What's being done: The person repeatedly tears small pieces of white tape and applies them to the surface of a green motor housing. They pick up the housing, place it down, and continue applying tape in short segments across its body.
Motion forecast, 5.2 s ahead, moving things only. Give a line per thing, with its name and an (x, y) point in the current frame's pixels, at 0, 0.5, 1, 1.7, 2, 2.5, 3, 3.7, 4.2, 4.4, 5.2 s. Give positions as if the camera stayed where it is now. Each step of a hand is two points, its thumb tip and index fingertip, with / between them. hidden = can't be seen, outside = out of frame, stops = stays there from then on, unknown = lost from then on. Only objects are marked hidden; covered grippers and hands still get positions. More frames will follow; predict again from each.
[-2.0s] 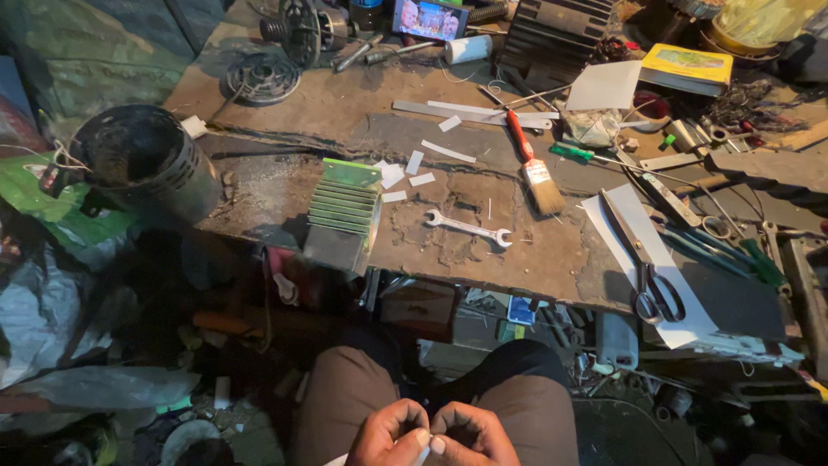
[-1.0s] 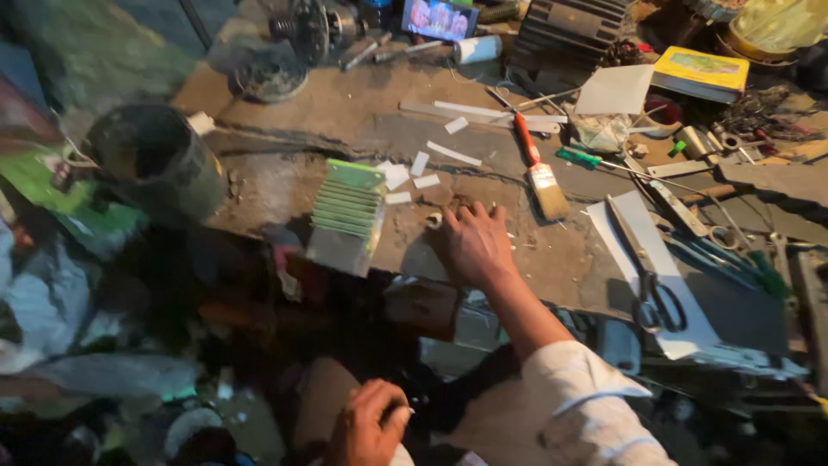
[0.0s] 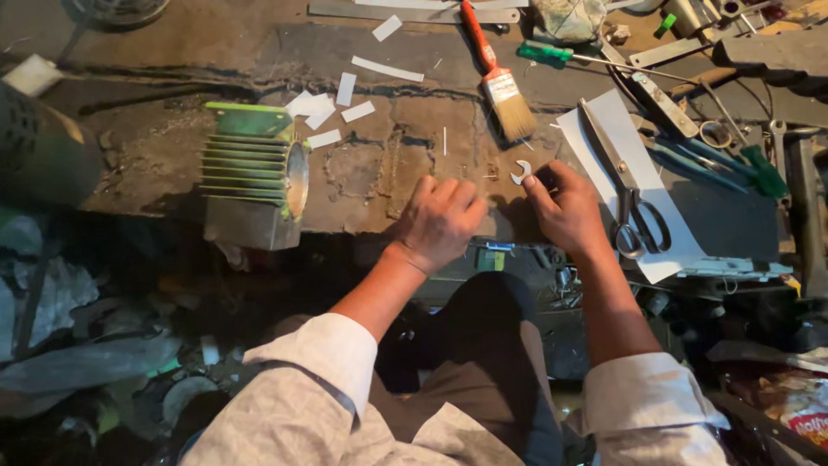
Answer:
silver open-ended wrench: (551, 193) (577, 198) (573, 219) (561, 218) (556, 221) (557, 224) (573, 196) stops
small white tape strip: hidden hidden (497, 202) (494, 203) (494, 203) (497, 204) (497, 256) (498, 354) (445, 420) (429, 417) (401, 442)
left hand: (472, 213)/(470, 216) (518, 222)/(512, 217) (504, 260)/(507, 212) (499, 244)/(506, 203) (490, 247)/(498, 206) (490, 244)/(497, 208) (510, 220)/(505, 212) (501, 379)/(502, 370) (425, 447)/(433, 427) (423, 438)/(424, 422) (389, 452)/(387, 449)
right hand: (525, 178)/(532, 183) (551, 186)/(556, 195) (525, 203)/(543, 200) (518, 200)/(534, 198) (517, 208)/(531, 204) (514, 213)/(529, 209) (528, 185)/(547, 171) (533, 348)/(514, 331) (453, 407)/(453, 401) (437, 416)/(440, 414) (414, 444)/(414, 440)

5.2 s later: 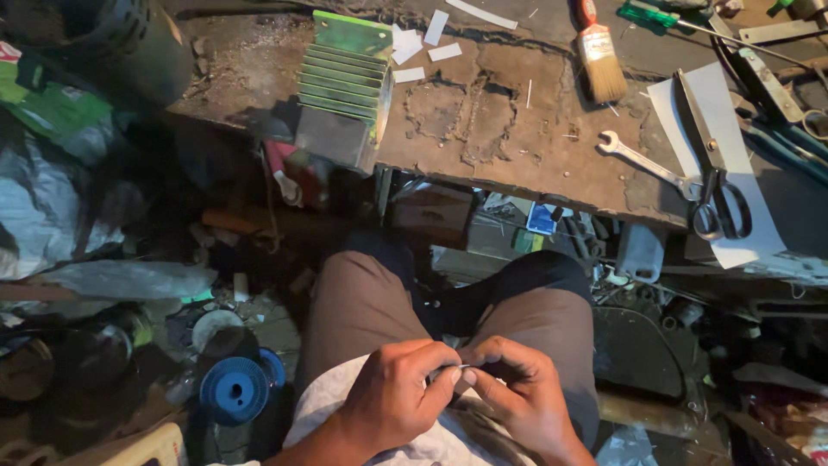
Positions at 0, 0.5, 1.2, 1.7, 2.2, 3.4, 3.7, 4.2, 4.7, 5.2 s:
silver open-ended wrench: (649, 166) (649, 166) (649, 166) (649, 166) (649, 166) (649, 166) (649, 166) (649, 166) (657, 169) (647, 194)
small white tape strip: (461, 369) (468, 384) hidden hidden hidden (493, 430) (485, 413) (549, 272) (595, 170) (586, 170)
left hand: (454, 371)/(451, 369) (461, 390)/(455, 383) (464, 429)/(478, 409) (473, 446)/(468, 432) (477, 461)/(468, 435) (476, 432)/(471, 411) (470, 413)/(466, 400) (594, 200)/(604, 193) (595, 187)/(593, 181) (576, 208)/(589, 173)
right hand: (468, 376)/(468, 373) (473, 395)/(473, 383) (492, 434)/(494, 414) (509, 464)/(516, 453) outside/(502, 431) (493, 426)/(507, 407) (493, 430)/(501, 415) (628, 206)/(635, 188) (648, 155)/(645, 134) (607, 168)/(627, 167)

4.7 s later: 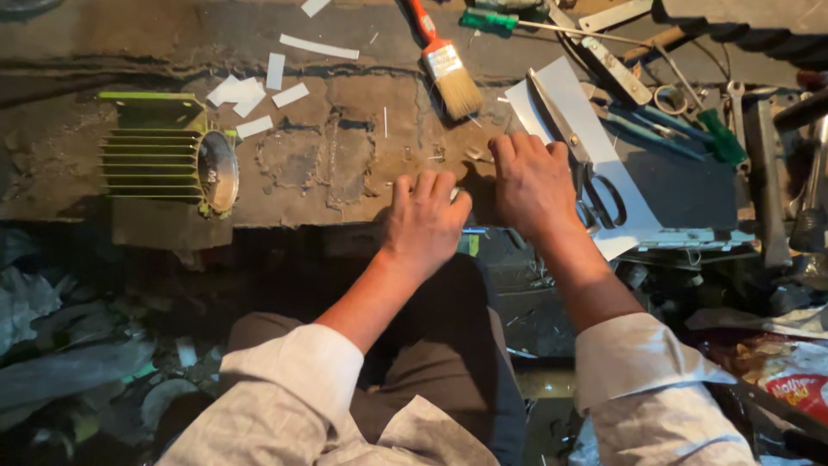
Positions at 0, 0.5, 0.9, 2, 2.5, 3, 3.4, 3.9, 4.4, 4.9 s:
silver open-ended wrench: (524, 176) (519, 203) (516, 203) (522, 201) (522, 176) stops
small white tape strip: (455, 194) (449, 194) (443, 191) (444, 191) (436, 231) (428, 276) (421, 316) (365, 370) (319, 387) (278, 332)
left hand: (459, 211)/(456, 205) (449, 234)/(453, 197) (447, 235)/(453, 196) (450, 236)/(451, 198) (472, 191)/(470, 192) (480, 194)/(475, 184) (414, 315)/(413, 318) (345, 381)/(347, 373) (304, 385)/(306, 382) (248, 320)/(245, 315)
right hand: (503, 169)/(494, 150) (466, 190)/(485, 186) (467, 187)/(485, 183) (464, 190)/(484, 187) (504, 176)/(529, 150) (499, 249)/(512, 233) (438, 310)/(437, 301) (385, 372)/(386, 367) (323, 405)/(311, 373) (296, 341)/(288, 321)

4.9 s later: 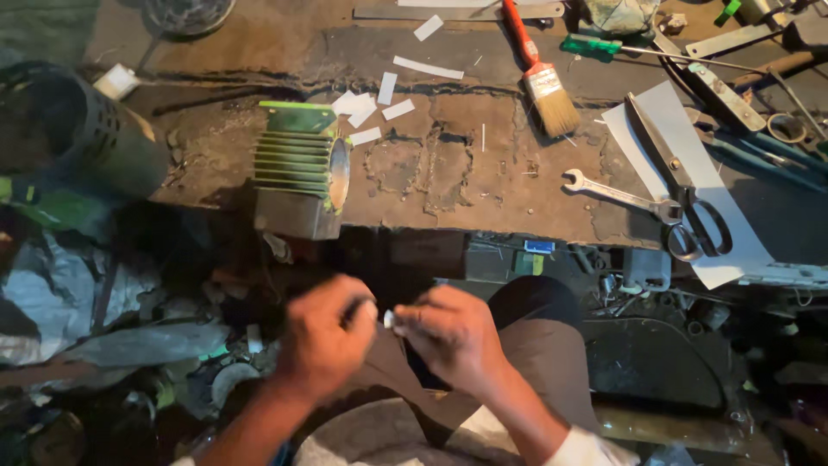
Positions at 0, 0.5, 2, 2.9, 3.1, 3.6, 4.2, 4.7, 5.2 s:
small white tape strip: (389, 318) (343, 165) (338, 166) (334, 169) (334, 167) (330, 170) (330, 170) hidden hidden
left hand: (366, 304)/(364, 300) (313, 114)/(298, 93) (318, 115)/(298, 100) (317, 114)/(297, 99) (318, 115)/(297, 100) (317, 114)/(298, 100) (281, 124)/(268, 152) (283, 126)/(289, 159) (288, 126)/(270, 141)
right hand: (403, 329)/(400, 309) (347, 175)/(349, 164) (354, 177)/(350, 161) (351, 166)/(354, 131) (345, 164)/(352, 126) (338, 164)/(354, 130) (337, 164)/(348, 130) (339, 166)/(348, 132) (341, 170)/(349, 135)

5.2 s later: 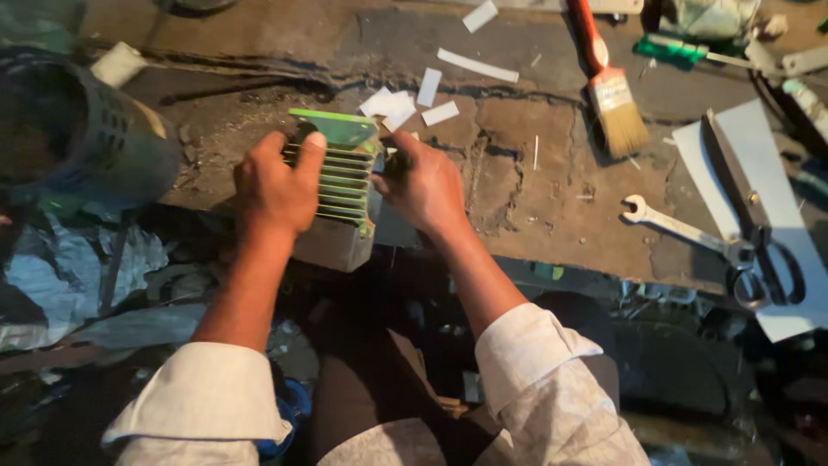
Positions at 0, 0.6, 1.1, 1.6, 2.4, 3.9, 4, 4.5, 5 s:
small white tape strip: (440, 114) (433, 112) (456, 191) (452, 423) outside outside outside outside outside
left hand: (320, 137)/(297, 149) (315, 139)/(272, 126) (310, 141)/(265, 126) (475, 464)/(450, 431) outside outside outside outside outside
right hand: (375, 185)/(386, 145) (412, 120)/(445, 105) (479, 191)/(480, 202) (481, 418)/(483, 426) outside outside/(480, 428) outside/(467, 447) outside outside

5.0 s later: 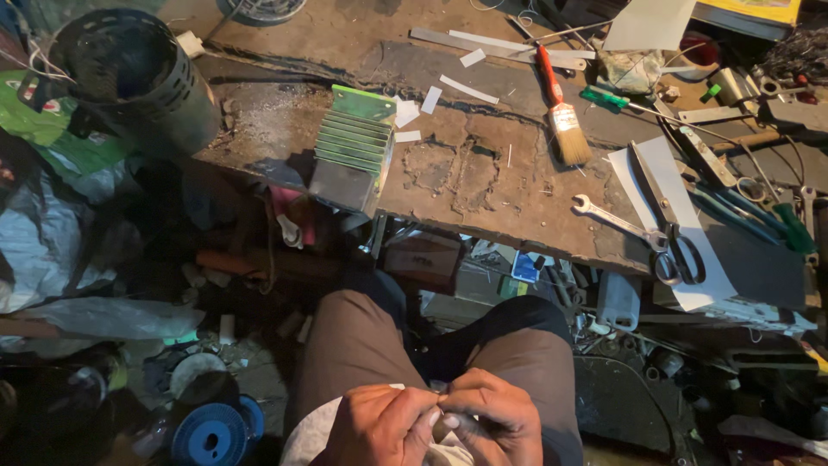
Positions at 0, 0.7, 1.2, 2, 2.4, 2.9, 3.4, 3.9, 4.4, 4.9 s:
small white tape strip: (440, 410) hidden hidden hidden hidden hidden (433, 434) (445, 413) (425, 410) (436, 416)
left hand: (435, 415)/(430, 405) (453, 464)/(444, 441) outside (450, 448)/(434, 445) (441, 459)/(435, 443) (427, 455)/(425, 431) (423, 431)/(416, 422) (430, 430)/(432, 416) (420, 425)/(418, 364) (429, 427)/(424, 418)
right hand: (444, 420)/(444, 407) outside/(466, 444) outside (470, 444)/(476, 429) (482, 461)/(491, 450) (448, 460)/(453, 423) (436, 455)/(444, 435) (466, 412)/(471, 406) (451, 429)/(452, 413) (444, 426)/(452, 418)

